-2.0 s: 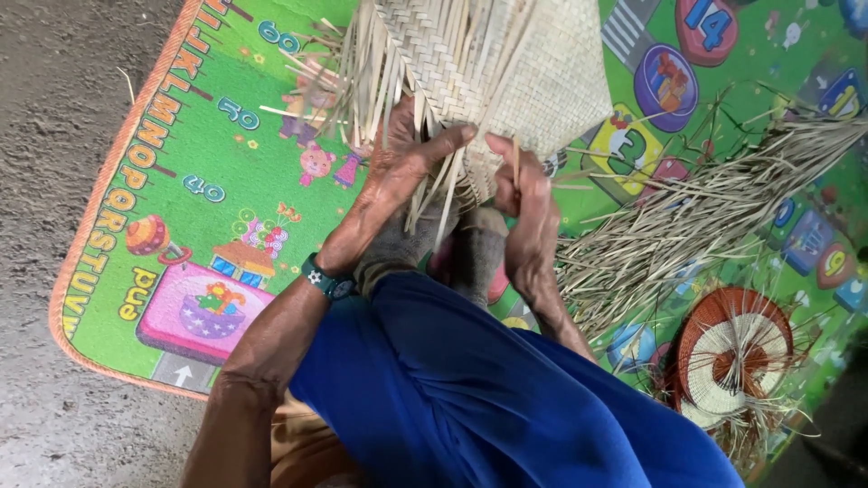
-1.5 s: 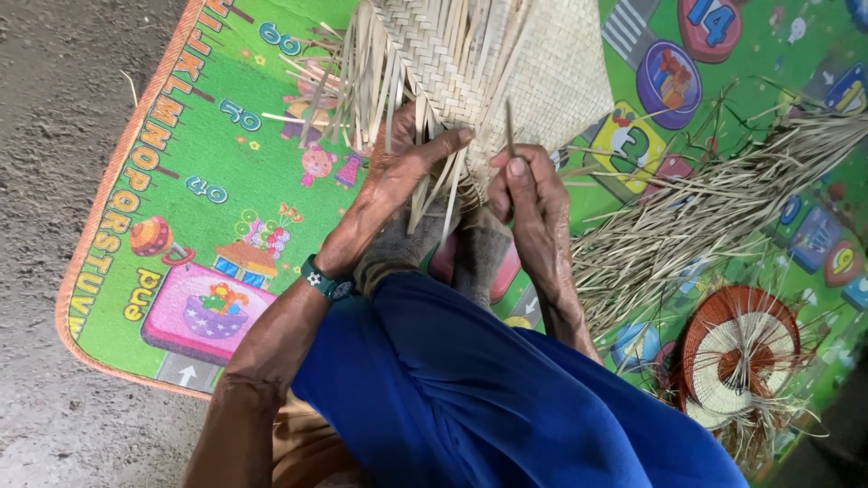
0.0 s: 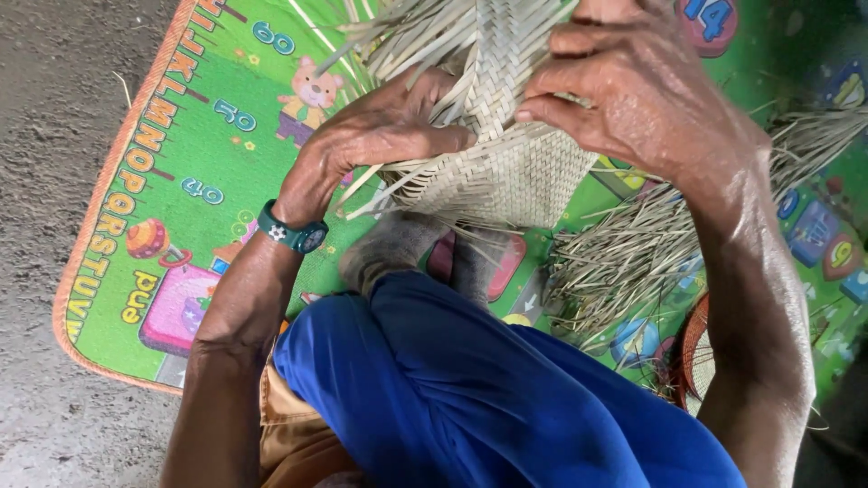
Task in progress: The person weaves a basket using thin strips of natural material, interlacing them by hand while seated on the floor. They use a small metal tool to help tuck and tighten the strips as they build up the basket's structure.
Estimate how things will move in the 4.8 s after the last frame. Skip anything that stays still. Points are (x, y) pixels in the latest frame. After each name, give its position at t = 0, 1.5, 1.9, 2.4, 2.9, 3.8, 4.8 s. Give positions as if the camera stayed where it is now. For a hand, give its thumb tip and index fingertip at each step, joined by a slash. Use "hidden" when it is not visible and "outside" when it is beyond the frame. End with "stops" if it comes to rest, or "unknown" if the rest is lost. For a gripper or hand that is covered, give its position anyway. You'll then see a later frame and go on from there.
partly woven straw basket: (499, 119) (475, 105) (475, 99) (475, 93) (478, 93) (484, 92) (460, 92)
thin metal weaving tool: (576, 92) (534, 39) (523, 33) (508, 30) (512, 24) stops
left hand: (465, 139)/(456, 112) (496, 144)/(491, 143) (452, 115)/(454, 125) (461, 117)/(467, 119) (483, 102)/(482, 80) (467, 100)/(468, 95) (392, 95)/(397, 98)
right hand: (509, 113)/(535, 104) (470, 72)/(490, 52) (488, 104)/(464, 95) (462, 110)/(477, 107) (497, 71)/(504, 86) (487, 85)/(493, 85) (487, 36)/(483, 27)

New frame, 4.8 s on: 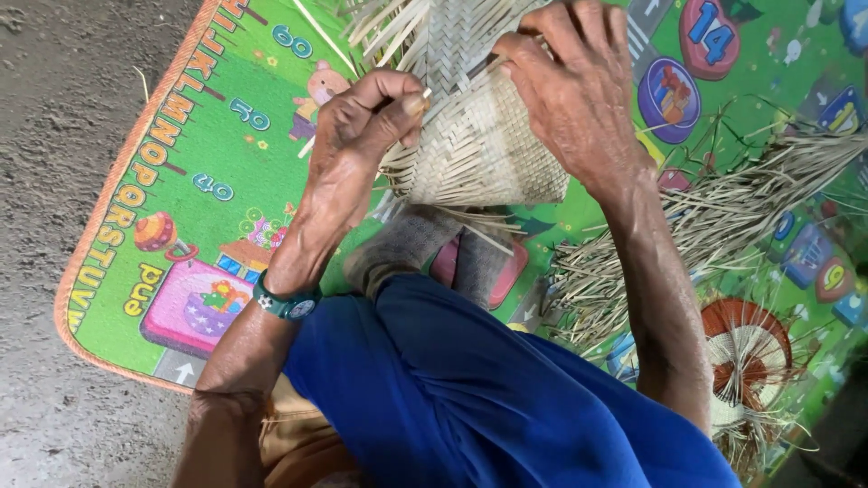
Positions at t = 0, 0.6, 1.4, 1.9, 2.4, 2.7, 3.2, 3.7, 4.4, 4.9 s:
partly woven straw basket: (481, 102) (484, 111) (476, 115) (478, 116) (481, 117) (482, 117) (486, 103) (499, 90) (493, 80) (501, 77)
thin metal weaving tool: (536, 38) (560, 50) (558, 61) (561, 60) (556, 61) (561, 62) (562, 86) (563, 96) stops
left hand: (418, 101)/(421, 104) (428, 120)/(424, 134) (417, 123)/(415, 138) (429, 119)/(419, 126) (431, 125)/(421, 131) (437, 122)/(427, 131) (438, 100)/(435, 96) (455, 67)/(448, 68) (434, 82)/(432, 87) (453, 66)/(449, 56)
right hand: (509, 50)/(506, 41) (476, 83)/(491, 74) (457, 96)/(497, 83) (462, 101)/(499, 84) (465, 104)/(492, 89) (468, 104)/(496, 89) (475, 104)/(536, 83) (506, 71)/(543, 99) (519, 76)/(542, 106) (519, 77)/(544, 118)

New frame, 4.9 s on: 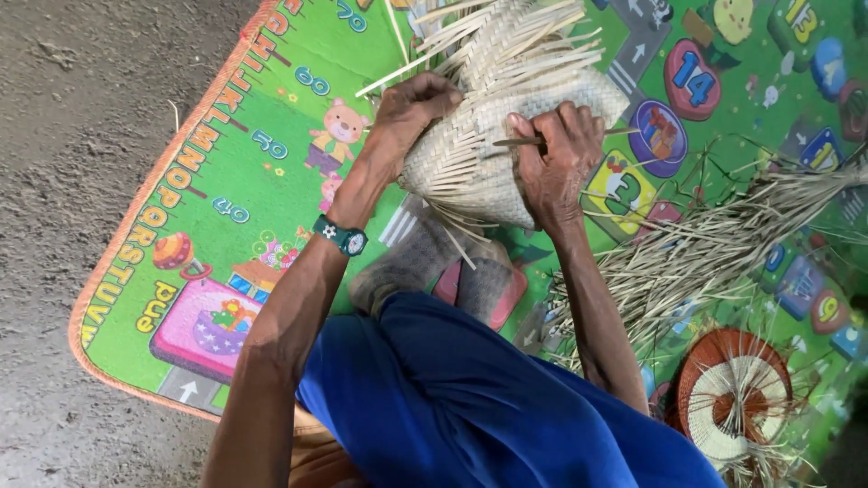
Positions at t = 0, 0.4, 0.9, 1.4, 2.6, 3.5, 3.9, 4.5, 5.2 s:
partly woven straw basket: (502, 115) (511, 123) (523, 127) (532, 133) (530, 130) (529, 131) (533, 127) (532, 123) (527, 134)
thin metal weaving tool: (556, 137) (578, 137) (565, 149) (559, 159) (649, 103) (607, 164) (606, 165) (620, 148) (662, 109)
left hand: (459, 104)/(456, 96) (485, 117)/(482, 111) (498, 141)/(483, 124) (509, 145)/(488, 130) (498, 148)/(495, 140) (486, 155)/(499, 123) (486, 157)/(503, 112) (495, 141)/(479, 143) (488, 146)/(473, 143)
right hand: (517, 115)/(540, 150) (556, 110)/(552, 106) (553, 119)/(543, 114) (530, 135)/(535, 134) (626, 105)/(622, 113) (568, 148)/(574, 146) (564, 146)/(568, 148) (563, 133)/(563, 136) (580, 117)/(580, 126)

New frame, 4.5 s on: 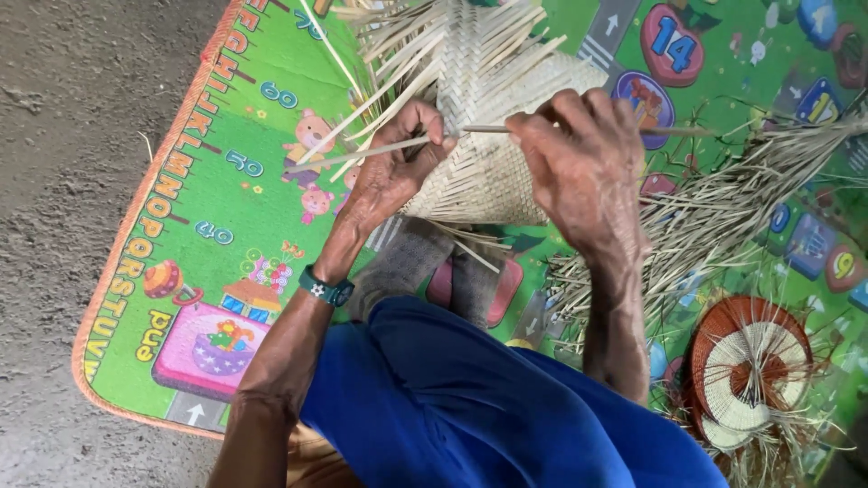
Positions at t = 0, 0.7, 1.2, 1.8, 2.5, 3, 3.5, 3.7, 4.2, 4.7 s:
partly woven straw basket: (488, 115) (484, 127) (490, 131) (494, 135) (494, 144) (497, 140) stops
thin metal weaving tool: (583, 130) (622, 84) (621, 82) (623, 82) (582, 96) (581, 95) (600, 105) (602, 105) (580, 113) (580, 111)
left hand: (453, 138)/(437, 143) (445, 145)/(429, 143) (451, 148)/(434, 144) (454, 150)/(437, 143) (445, 150)/(449, 139) (463, 150)/(473, 137) (456, 140)/(470, 148) (454, 134)/(467, 151) (452, 129)/(461, 159) (455, 118)/(464, 155)
right hand: (523, 121)/(524, 124) (539, 102)/(541, 111) (536, 109)/(538, 113) (540, 101)/(546, 121) (516, 127)/(517, 130) (521, 127)/(530, 120) (520, 127)/(536, 123) (519, 117)/(533, 123) (508, 133)/(519, 133) (512, 132)/(517, 130)

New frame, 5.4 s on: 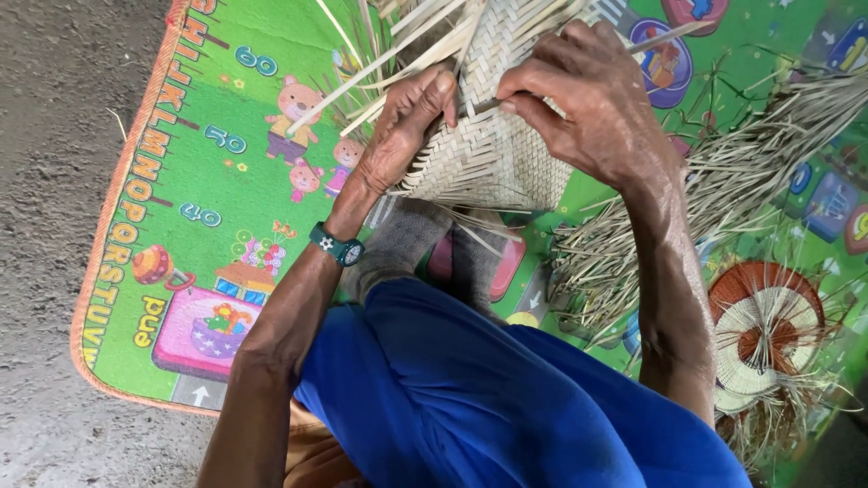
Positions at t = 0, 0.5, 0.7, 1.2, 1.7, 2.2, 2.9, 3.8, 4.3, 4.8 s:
partly woven straw basket: (495, 102) (488, 81) (464, 98) (454, 74) (452, 64) (444, 60) (440, 57) (443, 64) (440, 70) (445, 72)
thin metal weaving tool: (583, 69) (555, 54) (533, 64) (516, 47) (506, 31) (513, 26) (491, 33) (504, 29) stops
left hand: (448, 77)/(456, 123) (409, 131)/(423, 126) (417, 147)/(432, 141) (395, 119)/(398, 116) (395, 118)/(404, 114) (391, 113)/(401, 115) (390, 120)/(396, 122) (401, 121)/(410, 112) (385, 105)/(389, 104) (393, 103)/(392, 111)
right hand: (500, 96)/(508, 96) (481, 95)/(481, 96) (463, 102)/(459, 97) (419, 125)/(400, 113) (416, 113)/(411, 115) (411, 112)/(409, 114) (407, 118)/(404, 120) (421, 105)/(429, 112) (439, 58)/(443, 61) (456, 66)/(473, 38)

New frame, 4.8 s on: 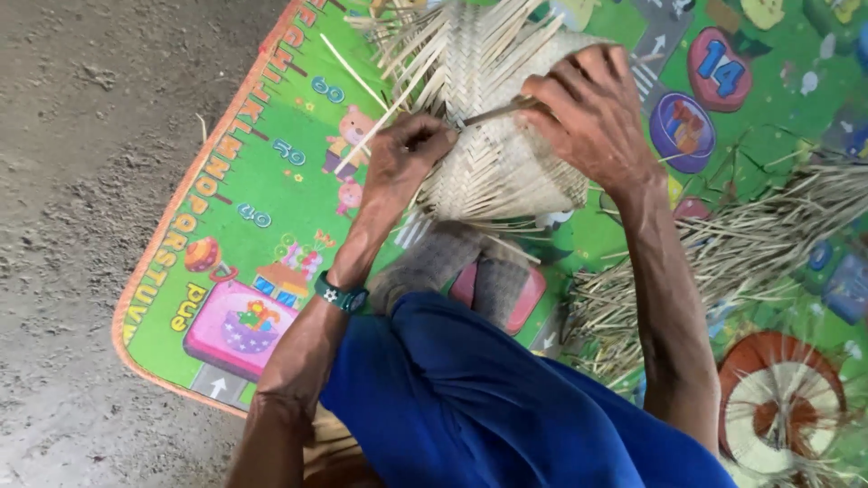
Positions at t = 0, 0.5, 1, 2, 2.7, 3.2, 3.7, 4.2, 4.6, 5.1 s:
partly woven straw basket: (499, 115) (494, 122) (493, 128) (502, 126) (499, 127) (507, 118) (514, 110) (508, 146) stops
thin metal weaving tool: (556, 89) (549, 103) (542, 107) (560, 106) (569, 111) (576, 107) (536, 120) (525, 156) (547, 148) (613, 116)
left hand: (450, 136)/(448, 142) (442, 138)/(438, 145) (443, 147)/(435, 151) (461, 127)/(441, 128) (442, 123)/(435, 133) (455, 124)/(442, 125) (485, 131)/(488, 117) (496, 146)/(473, 148) (498, 169)/(488, 167) (497, 168)/(487, 155)
right hand: (511, 111)/(528, 90) (502, 117)/(524, 94) (500, 120)/(527, 105) (523, 101)/(565, 109) (535, 94)/(567, 114) (547, 88)/(568, 107) (526, 97)/(523, 85) (519, 142)/(523, 135) (556, 148)/(564, 148) (617, 127)/(625, 124)

